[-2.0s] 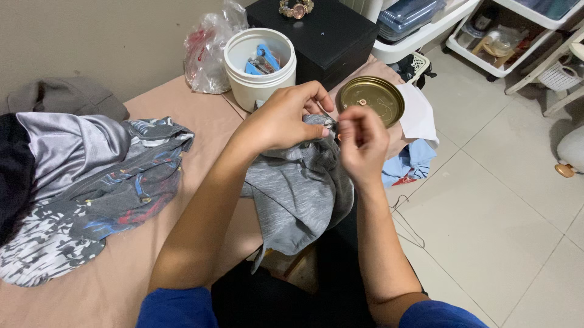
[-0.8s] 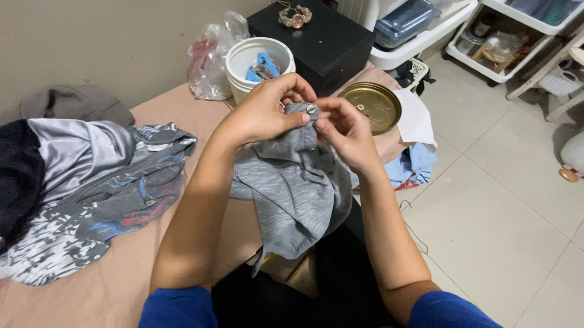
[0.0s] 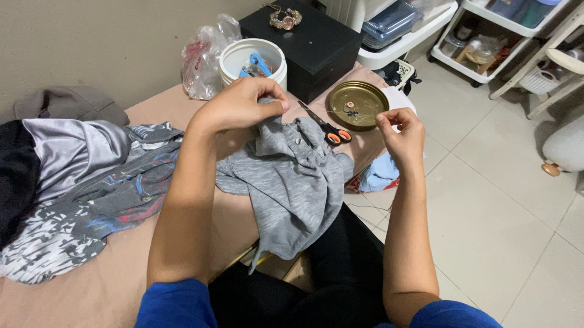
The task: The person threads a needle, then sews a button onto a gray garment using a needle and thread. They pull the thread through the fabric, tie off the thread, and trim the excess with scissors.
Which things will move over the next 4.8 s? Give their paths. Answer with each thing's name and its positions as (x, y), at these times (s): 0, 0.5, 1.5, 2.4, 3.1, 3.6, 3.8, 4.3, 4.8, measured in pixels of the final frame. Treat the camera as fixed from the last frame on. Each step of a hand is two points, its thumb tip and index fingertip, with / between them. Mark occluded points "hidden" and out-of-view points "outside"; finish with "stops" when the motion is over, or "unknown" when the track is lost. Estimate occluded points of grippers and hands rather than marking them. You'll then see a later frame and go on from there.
sewing needle with thread: (378, 115) (384, 109) (306, 115) (308, 131) (308, 131) (309, 130) (309, 130) (309, 128) (305, 126)
left hand: (284, 108)/(283, 106) (285, 106)/(290, 94) (302, 127)/(301, 114) (302, 130)/(303, 114) (302, 130)/(303, 113) (303, 130)/(305, 114) (305, 130)/(306, 113) (303, 128)/(288, 101) (305, 129)/(289, 112)
right hand: (380, 117)/(384, 117) (438, 106)/(431, 111) (368, 113)/(369, 106) (314, 134)/(315, 131) (314, 134)/(314, 132) (315, 133)/(313, 131) (315, 133)/(315, 131) (316, 132)/(319, 129) (309, 129)/(317, 122)

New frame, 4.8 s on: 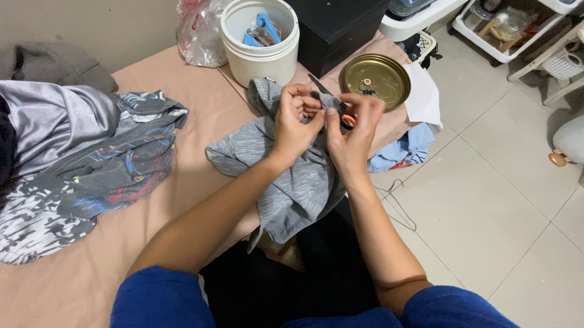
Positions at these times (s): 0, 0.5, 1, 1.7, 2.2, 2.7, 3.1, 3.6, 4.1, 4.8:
sewing needle with thread: (326, 108) (329, 98) (355, 99) (344, 97) (320, 110) (318, 110) (319, 109) (324, 101) (434, 95) (443, 92)
left hand: (325, 110)/(308, 89) (328, 111)/(321, 96) (325, 114)/(323, 112) (314, 104)/(315, 101) (307, 94)/(309, 94) (307, 94)/(309, 94) (309, 95)/(311, 95) (313, 100)/(314, 97) (314, 100)/(314, 98) (329, 112)/(326, 94)
right hand: (331, 111)/(342, 104) (331, 99)/(334, 101) (385, 83)/(378, 87) (372, 97)/(376, 96) (331, 123)/(332, 120) (327, 119)/(330, 117) (328, 117)/(332, 113) (332, 104)/(329, 101) (438, 98)/(433, 92) (449, 96)/(444, 93)

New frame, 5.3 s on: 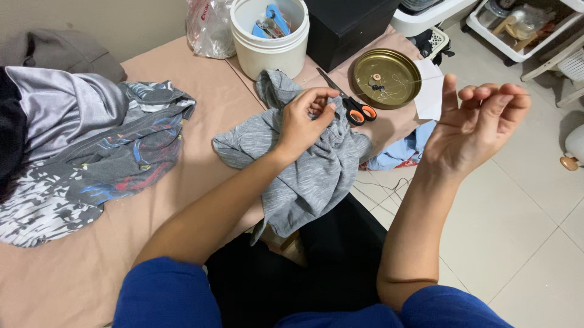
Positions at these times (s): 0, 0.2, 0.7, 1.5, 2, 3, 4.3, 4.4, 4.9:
sewing needle with thread: (511, 92) (512, 85) (511, 93) (334, 106) stops
left hand: (332, 107)/(334, 93) (329, 102)/(333, 97) (334, 105)/(334, 98) (327, 102)/(330, 86) (328, 103)/(330, 85) (330, 103)/(330, 85) (330, 101)/(321, 91) (329, 101)/(317, 90) (332, 105)/(317, 97)
right hand: (505, 99)/(499, 96) (503, 89)/(495, 91) (512, 96)/(506, 95) (341, 110)/(343, 107) (342, 111)/(342, 107) (341, 109)/(341, 107) (339, 107)/(343, 105) (337, 107)/(340, 106) (337, 107)/(338, 109)

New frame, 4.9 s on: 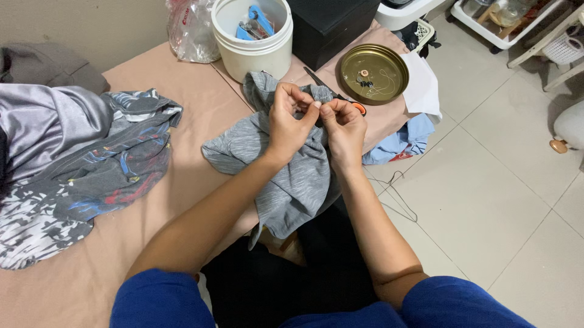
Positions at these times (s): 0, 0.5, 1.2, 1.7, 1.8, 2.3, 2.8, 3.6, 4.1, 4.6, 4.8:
sewing needle with thread: (319, 105) (319, 104) (355, 94) (330, 98) (326, 100) (321, 103) stops
left hand: (318, 103)/(302, 96) (316, 101)/(301, 98) (316, 106)/(310, 103) (309, 101)/(309, 87) stops
right hand: (323, 106)/(325, 107) (323, 106)/(337, 103) (372, 77)/(366, 79) (379, 81)/(383, 70) (366, 89)/(372, 80) (330, 108)/(337, 107) (329, 105)/(336, 103) stops

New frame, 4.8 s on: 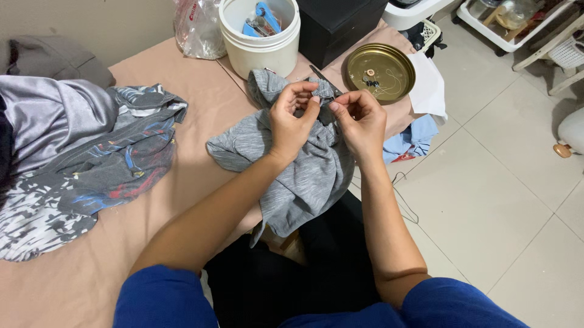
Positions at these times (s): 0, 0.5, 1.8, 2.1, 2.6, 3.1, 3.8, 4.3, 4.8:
sewing needle with thread: (325, 102) (338, 98) (328, 103) (327, 104) (328, 105) (327, 105) (327, 94) (354, 93) (333, 100)
left hand: (317, 99)/(315, 86) (323, 105)/(324, 92) (321, 99)/(319, 86) (320, 99)/(315, 83) (322, 102)/(317, 84) (325, 103)/(306, 88) (327, 107)/(312, 102) (331, 113)/(335, 101) (329, 111)/(328, 101)
right hand: (332, 103)/(339, 103) (363, 89)/(360, 87) (334, 107)/(336, 105) (333, 107)/(336, 105) (334, 107)/(337, 107) (331, 104)/(335, 104) (328, 100)/(334, 92) (358, 87)/(359, 91) (336, 103)/(342, 104)

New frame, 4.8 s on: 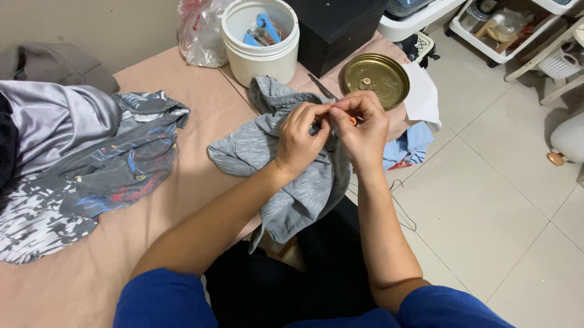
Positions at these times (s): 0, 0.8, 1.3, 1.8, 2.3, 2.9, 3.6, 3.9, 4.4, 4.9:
sewing needle with thread: (332, 107) (503, 96) (505, 96) (427, 12) (325, 110) (323, 105) (320, 97) (322, 99) (324, 102) (251, 32)
black and orange scissors: (339, 105) (339, 105) (339, 105) (339, 105) (348, 106) (380, 125) (341, 138) (339, 127) (342, 123) (355, 117)
left hand: (329, 117)/(328, 108) (326, 121)/(332, 104) (337, 122)/(338, 117) (337, 126)/(337, 122) (326, 107)/(324, 108) (316, 101)/(319, 101) (311, 93)/(314, 92) (317, 97)/(320, 98) (320, 101)/(324, 100) (249, 40)/(254, 37)
right hand: (335, 110)/(341, 110) (502, 96)/(489, 102) (500, 99)/(491, 105) (423, 3)/(423, 8) (352, 121)/(363, 111) (373, 141)/(372, 117) (341, 157)/(325, 148) (340, 147)/(325, 139) (343, 143)/(325, 132) (354, 131)/(364, 118)

